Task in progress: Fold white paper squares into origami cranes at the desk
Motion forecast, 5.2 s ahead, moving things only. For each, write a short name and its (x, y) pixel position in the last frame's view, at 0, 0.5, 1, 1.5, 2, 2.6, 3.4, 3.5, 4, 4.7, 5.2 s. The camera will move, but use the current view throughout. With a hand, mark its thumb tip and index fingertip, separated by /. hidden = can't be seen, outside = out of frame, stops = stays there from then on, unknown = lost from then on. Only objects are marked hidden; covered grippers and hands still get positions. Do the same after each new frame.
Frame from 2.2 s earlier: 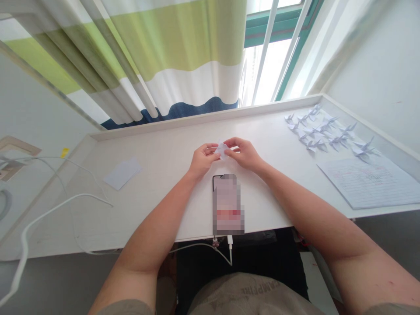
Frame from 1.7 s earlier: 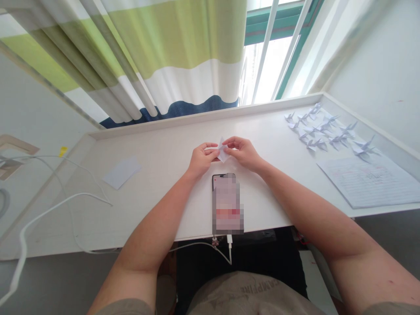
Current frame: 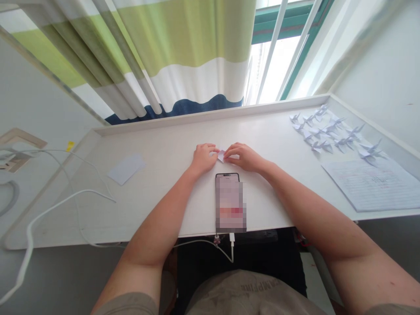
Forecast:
left hand: (216, 156)/(221, 154) (219, 154)/(220, 153) (219, 161)/(227, 158) (223, 156)/(227, 159) (222, 156)/(225, 155) (223, 161)/(225, 154) stops
right hand: (224, 160)/(222, 164) (225, 158)/(223, 162) (226, 158)/(221, 160) (226, 159)/(224, 161) (225, 159)/(225, 159) (228, 154)/(225, 153) (225, 153)/(225, 155) (225, 153)/(224, 154) (223, 153)/(225, 154) (226, 158)/(223, 158) (229, 159)/(226, 157)

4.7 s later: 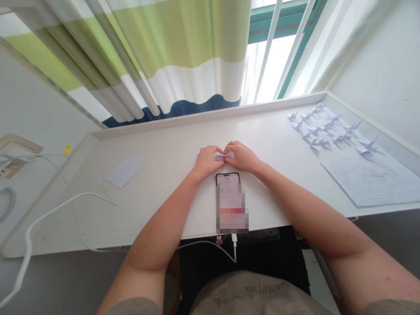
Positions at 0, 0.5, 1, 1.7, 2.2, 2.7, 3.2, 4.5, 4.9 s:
left hand: (221, 163)/(222, 155) (223, 163)/(220, 153) (223, 164)/(222, 159) (220, 154)/(221, 159) (219, 154)/(219, 154) (219, 154)/(218, 150) (218, 154)/(216, 143) (221, 155)/(219, 157) (221, 155)/(221, 157)
right hand: (225, 158)/(222, 158) (228, 159)/(225, 158) (227, 162)/(223, 161) (227, 156)/(225, 157) (226, 152)/(224, 154) (225, 154)/(222, 149) (225, 158)/(221, 156) stops

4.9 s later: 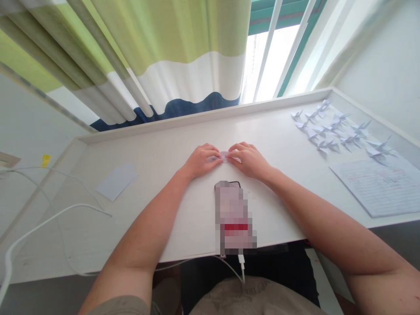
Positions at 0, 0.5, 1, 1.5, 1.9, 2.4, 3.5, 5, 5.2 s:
partly folded white origami paper: (224, 156) (223, 157) (223, 157) (222, 159) (224, 159) (223, 158) (222, 159) (230, 149) (231, 149)
left hand: (222, 160)/(222, 162) (221, 160)/(220, 163) (219, 162)/(221, 160) (219, 159)/(220, 161) (218, 160)/(220, 162) (219, 158)/(219, 160) (218, 161)/(219, 158) (226, 156)/(227, 153) (228, 149)/(227, 151)
right hand: (229, 159)/(225, 161) (226, 158)/(224, 162) (226, 160)/(222, 161) (226, 160)/(221, 161) (228, 159)/(218, 159) (225, 161)/(221, 162) (224, 159)/(224, 158) (225, 151)/(230, 140) (224, 153)/(228, 144)

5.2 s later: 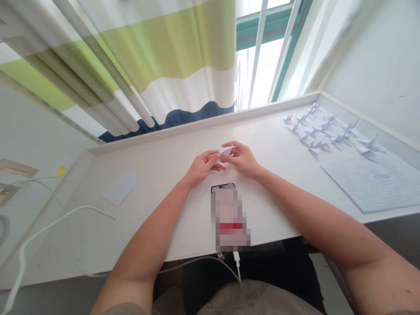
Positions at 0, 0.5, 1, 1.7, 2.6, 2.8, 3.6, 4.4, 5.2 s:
partly folded white origami paper: (225, 153) (224, 153) (227, 156) (224, 157) (218, 152) (220, 159) (224, 168) (222, 165) (220, 158)
left hand: (221, 153)/(222, 155) (224, 155)/(222, 161) (229, 162)/(226, 165) (225, 162)/(222, 165) (221, 157)/(218, 156) (218, 155)/(214, 163) (225, 165)/(220, 169) (224, 160)/(219, 165) (227, 160)/(222, 162)
right hand: (218, 157)/(222, 148) (217, 157)/(221, 159) (224, 146)/(227, 162) (225, 145)/(224, 156) (222, 148)/(222, 152) (218, 155)/(220, 159) (218, 159)/(221, 162) (220, 152)/(223, 158) (219, 156)/(221, 158)

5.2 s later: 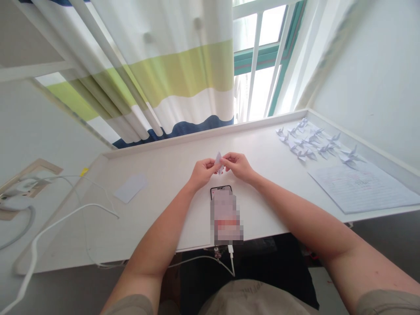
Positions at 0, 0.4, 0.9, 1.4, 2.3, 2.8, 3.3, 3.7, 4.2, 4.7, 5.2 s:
right hand: (218, 160)/(220, 163) (217, 161)/(215, 155) (217, 162)/(215, 159) (218, 163)/(217, 156) (223, 171)/(224, 173) (225, 169)/(223, 172) stops

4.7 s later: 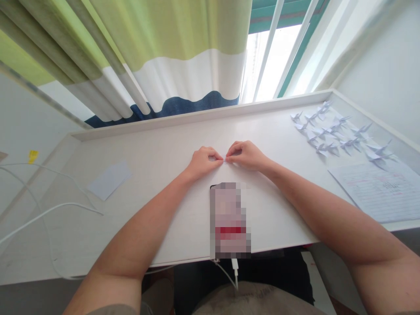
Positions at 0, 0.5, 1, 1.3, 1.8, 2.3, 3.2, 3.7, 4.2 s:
left hand: (221, 161)/(223, 164) (221, 159)/(219, 164) (221, 161)/(219, 160) (222, 160)/(224, 161) (221, 159)/(224, 161) (220, 160)/(224, 162) (218, 157)/(213, 158) (219, 159)/(224, 161) (220, 163)/(224, 165)

